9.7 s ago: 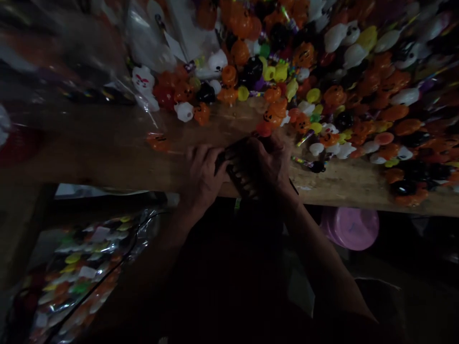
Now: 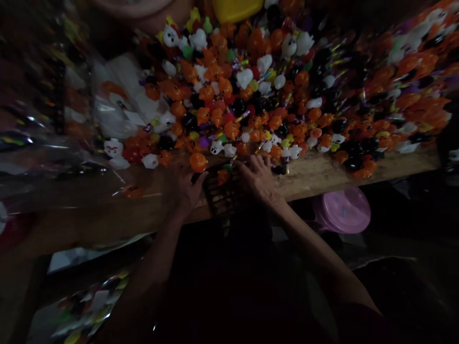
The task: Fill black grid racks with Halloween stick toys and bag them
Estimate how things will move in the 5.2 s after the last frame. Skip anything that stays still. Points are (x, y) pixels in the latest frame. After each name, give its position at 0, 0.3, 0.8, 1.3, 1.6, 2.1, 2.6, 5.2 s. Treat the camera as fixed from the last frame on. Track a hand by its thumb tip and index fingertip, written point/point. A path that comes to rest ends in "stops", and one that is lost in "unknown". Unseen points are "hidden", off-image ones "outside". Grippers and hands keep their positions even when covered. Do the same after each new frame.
orange pumpkin stick toy: (198, 162) (202, 165) (199, 175) (202, 172) (202, 171) (204, 174) (208, 180) (197, 170)
orange stick toy with green collar: (223, 177) (234, 182) (266, 188) stops
left hand: (206, 174)/(203, 172) (205, 175)/(203, 174) (202, 179)/(200, 180) (202, 179)/(201, 179) (207, 177)/(201, 176) (207, 187)/(208, 182) (207, 178)/(203, 171) (199, 180)/(187, 180)
right hand: (243, 173)/(231, 165) (239, 172)/(233, 167) (225, 150)/(219, 144) (217, 140)/(216, 135) (214, 155)/(213, 153) (253, 51)/(248, 55) (241, 68)/(240, 72) (300, 80)/(291, 84)

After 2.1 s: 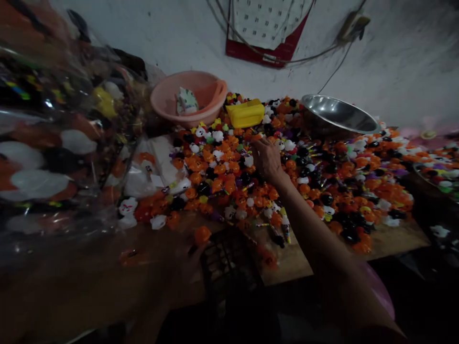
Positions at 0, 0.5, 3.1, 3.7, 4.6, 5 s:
black grid rack: (229, 266) (229, 266) (229, 266) (226, 261) (216, 258) (226, 255)
orange pumpkin stick toy: (202, 235) (205, 242) (198, 231) (199, 231) (194, 222) (208, 220)
white ghost stick toy: hidden hidden (288, 177) (217, 244) (226, 222) (230, 214)
left hand: (204, 251)/(205, 244) (205, 240)/(201, 231) (199, 245)/(185, 242) (226, 268)/(225, 257) (200, 238)/(194, 239) (203, 232)/(201, 237)
right hand: (254, 147)/(250, 147) (245, 152)/(243, 153) (290, 177)/(283, 173) (233, 268)/(229, 246) (211, 232)/(212, 230) (212, 225)/(214, 225)

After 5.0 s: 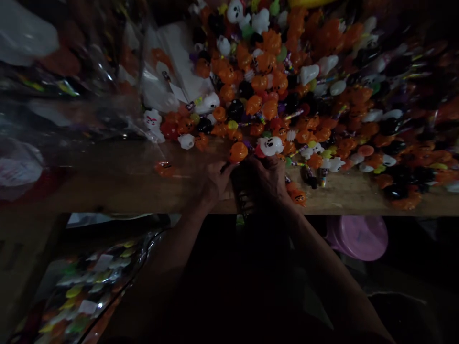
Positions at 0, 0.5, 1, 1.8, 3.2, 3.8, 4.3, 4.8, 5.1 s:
black grid rack: (250, 189) (247, 190) (244, 192) (243, 191) (246, 194) (243, 195) (236, 198) (238, 199) (243, 192)
orange pumpkin stick toy: (239, 152) (237, 152) (228, 154) (222, 150) (217, 168) (214, 168) (208, 162) (203, 157) (203, 157)
white ghost stick toy: (270, 146) (259, 151) (243, 150) (239, 146) (236, 162) (233, 162) (231, 162) (225, 157) (225, 157)
orange pumpkin stick toy: hidden hidden hidden hidden (275, 144) (248, 154) (250, 156) (247, 149) (247, 149)
right hand: (247, 155)/(248, 156) (244, 157)/(244, 156) (243, 160)/(240, 159) (247, 160)/(243, 157) (259, 157)/(254, 162) (249, 163)/(249, 166) (246, 169)/(243, 165) (248, 163)/(248, 164) (305, 174)/(300, 167)

